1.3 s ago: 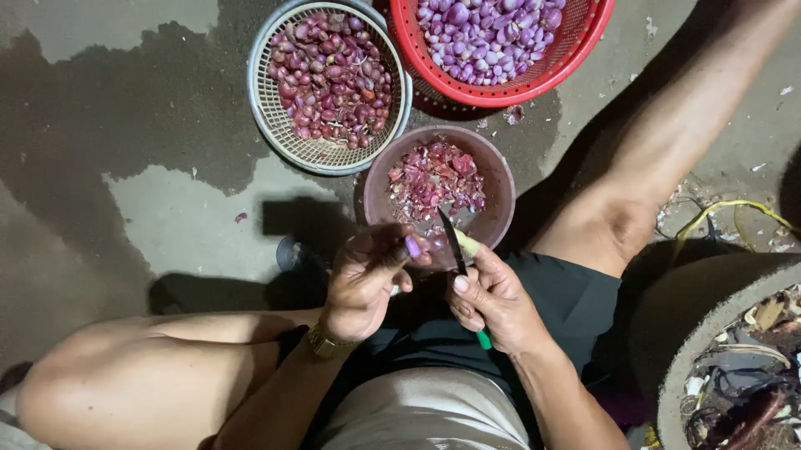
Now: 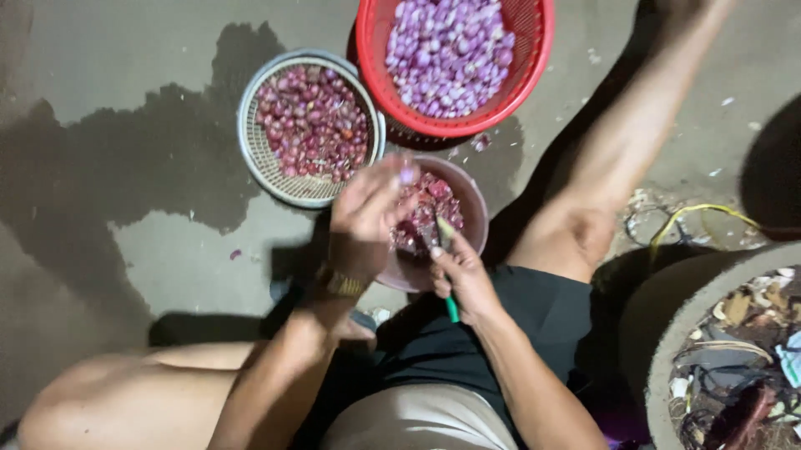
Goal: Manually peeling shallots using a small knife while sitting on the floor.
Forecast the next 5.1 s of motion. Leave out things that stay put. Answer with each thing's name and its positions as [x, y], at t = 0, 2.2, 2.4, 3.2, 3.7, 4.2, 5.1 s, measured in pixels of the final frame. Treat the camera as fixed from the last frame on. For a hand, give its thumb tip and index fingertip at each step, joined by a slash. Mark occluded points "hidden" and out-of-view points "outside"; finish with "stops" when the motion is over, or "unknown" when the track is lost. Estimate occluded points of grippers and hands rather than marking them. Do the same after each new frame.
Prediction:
small knife with green handle: [443, 269] [415, 246] [430, 262] [402, 268] [370, 327] outside [416, 292]
left hand: [396, 181]/[389, 156] outside [488, 127]/[502, 52] [325, 351]/[335, 338] [392, 307]/[392, 294] [360, 339]/[351, 315] [326, 293]/[323, 298]
right hand: [437, 250]/[439, 218] [406, 222]/[404, 176] [420, 240]/[414, 195] [388, 264]/[394, 234] [264, 375]/[249, 291] [266, 428]/[255, 348] [413, 281]/[386, 262]

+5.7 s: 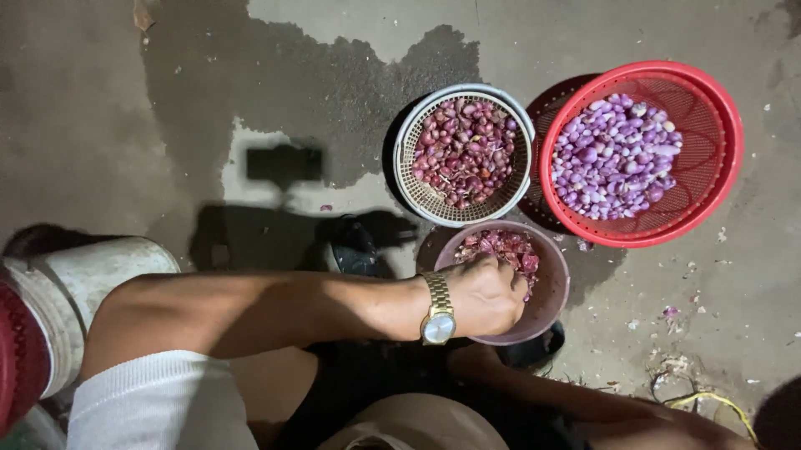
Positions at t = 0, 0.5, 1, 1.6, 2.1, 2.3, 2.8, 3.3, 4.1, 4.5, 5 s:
small knife with green handle: hidden hidden [547, 347] [501, 307] [495, 306] [496, 309] [505, 316] [527, 335] [521, 349] [519, 353] [508, 346]
small shallot: hidden hidden hidden hidden hidden hidden hidden [495, 275] [488, 304] [489, 312] [482, 307]
left hand: [513, 297]/[508, 293] [480, 288]/[480, 280] [381, 169]/[385, 168] [415, 158]/[415, 157] [408, 155]/[409, 151] [403, 154]/[405, 152] [422, 159]/[426, 154] [499, 276]/[497, 262] [489, 312]/[493, 293] [486, 322]/[489, 299] [485, 318]/[479, 297]

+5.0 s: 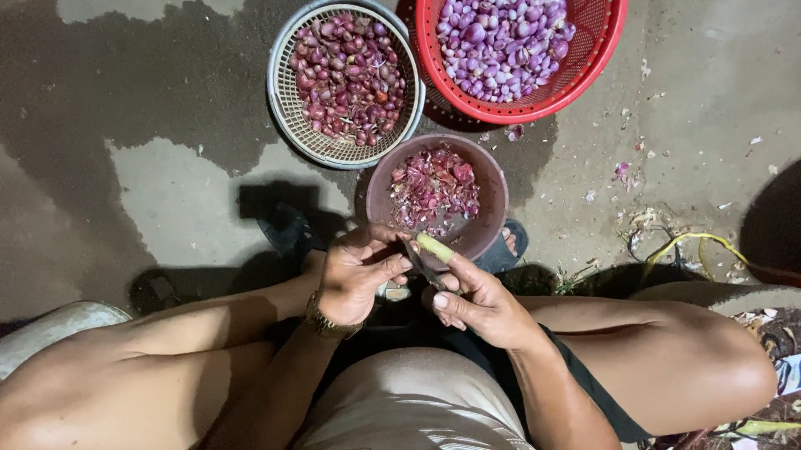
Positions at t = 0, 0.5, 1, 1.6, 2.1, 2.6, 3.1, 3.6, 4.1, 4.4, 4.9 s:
small knife with green handle: [434, 280] [433, 272] [454, 272] [438, 280] [447, 282] [446, 285] [437, 282] [450, 275] [439, 282] [448, 279] [438, 284]
small shallot: [403, 249] [405, 251] [406, 243] [409, 252] [408, 247] [414, 251] [410, 250] [419, 252] [413, 251] [418, 249] [412, 245]
left hand: [408, 259]/[397, 240] [419, 266]/[405, 251] [392, 240]/[406, 223] [416, 265]/[406, 254] [406, 256]/[404, 236] [411, 259]/[410, 241] [411, 259]/[403, 241] [413, 254]/[417, 241] [414, 259]/[409, 245] [413, 254]/[414, 237] [406, 251]/[399, 234]
right hand: [437, 297]/[428, 243] [440, 294]/[429, 244] [457, 282]/[447, 242] [439, 294]/[428, 250] [447, 293]/[437, 245] [443, 290]/[433, 244] [437, 300]/[428, 247] [449, 286]/[443, 240] [440, 296]/[431, 245] [446, 287]/[438, 244] [437, 299]/[431, 243]

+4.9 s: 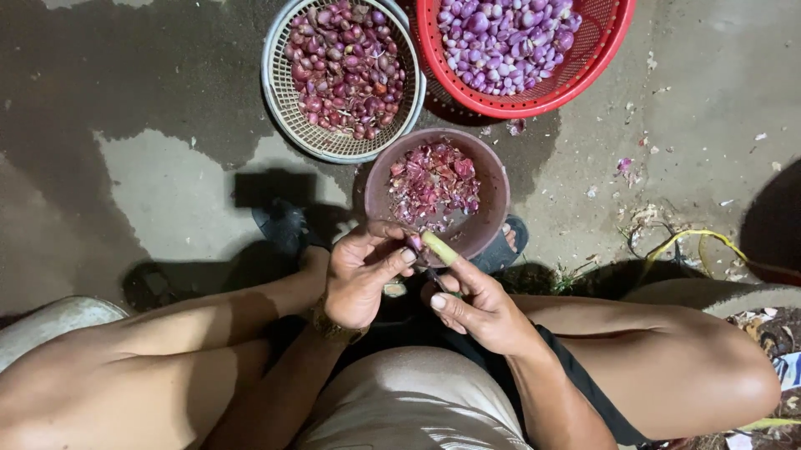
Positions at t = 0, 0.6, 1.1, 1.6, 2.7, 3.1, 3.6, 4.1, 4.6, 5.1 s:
small knife with green handle: [441, 284] [453, 276] [453, 280] [455, 274] [465, 261] [468, 255] [457, 254] [455, 250] [455, 260] [456, 269]
small shallot: [414, 243] [419, 246] [423, 249] [416, 244] [412, 220] hidden hidden hidden hidden hidden
left hand: [408, 248]/[401, 231] [415, 246]/[416, 230] [415, 251]/[419, 233] [410, 248]/[416, 231] [409, 223]/[410, 205] [338, 105]/[334, 98] [321, 119]/[322, 106] [312, 111]/[314, 107] [329, 123]/[328, 123] [394, 166]/[393, 151]
right hand: [439, 298]/[435, 241] [451, 289]/[446, 240] [449, 291]/[443, 244] [452, 285]/[448, 239] [459, 262]/[462, 213] [464, 251]/[458, 217] [444, 262]/[449, 213] [443, 262]/[446, 215] [439, 264]/[442, 216] [453, 265]/[442, 222]

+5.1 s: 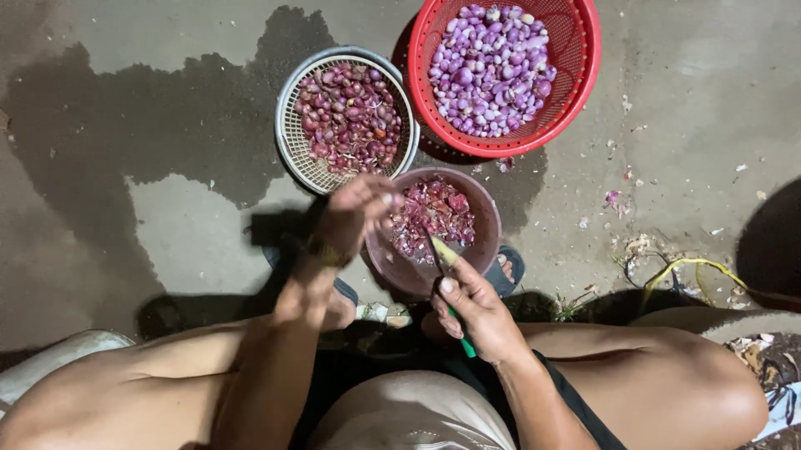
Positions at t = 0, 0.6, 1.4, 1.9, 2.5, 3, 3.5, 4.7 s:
small shallot: [394, 200] [408, 261] [425, 272] [415, 264] [417, 265] [420, 270] stops
left hand: [392, 195]/[392, 182] [409, 267]/[404, 256] [427, 280]/[421, 260] [414, 270]/[404, 254] [416, 268]/[418, 255] [418, 273]/[414, 258] [419, 273]/[418, 252] [422, 270]/[420, 250]
right hand: [445, 283]/[435, 244] [437, 313]/[432, 259] [447, 302]/[436, 260] [440, 316]/[434, 263] [454, 304]/[446, 261] [449, 311]/[437, 263] [455, 306]/[445, 261] [446, 311]/[436, 257]

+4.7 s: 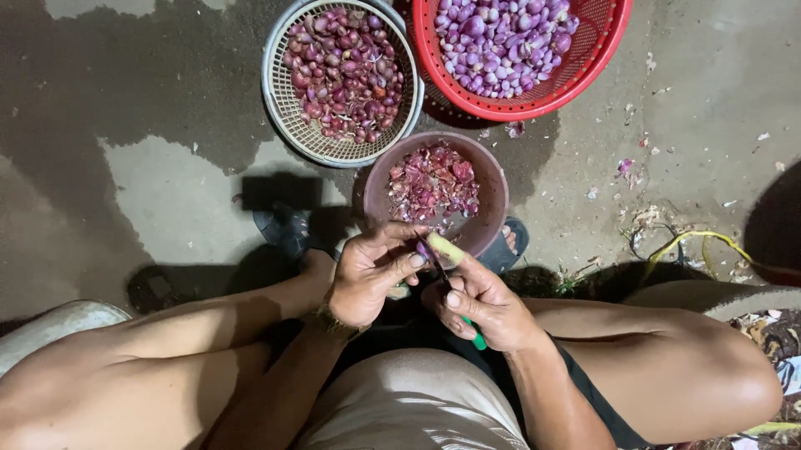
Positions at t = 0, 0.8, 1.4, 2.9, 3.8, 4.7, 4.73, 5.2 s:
small knife with green handle: [449, 285] [443, 282] [445, 284] [452, 276] [474, 256] [439, 268] [439, 270] [448, 280]
small shallot: hidden hidden hidden hidden hidden [408, 221] [409, 229] [420, 250]
left hand: [421, 252]/[418, 231] [418, 258]/[411, 239] [414, 251]/[413, 231] [412, 252]/[413, 233] [299, 106]/[302, 105] [408, 228]/[408, 206] [409, 234]/[407, 212] [421, 260]/[416, 238]
right hand: [447, 297]/[437, 240] [444, 295]/[435, 243] [444, 298]/[438, 240] [450, 285]/[445, 230] [448, 254]/[443, 249] [445, 270]/[432, 224] [442, 275]/[429, 227] [453, 286]/[437, 245]

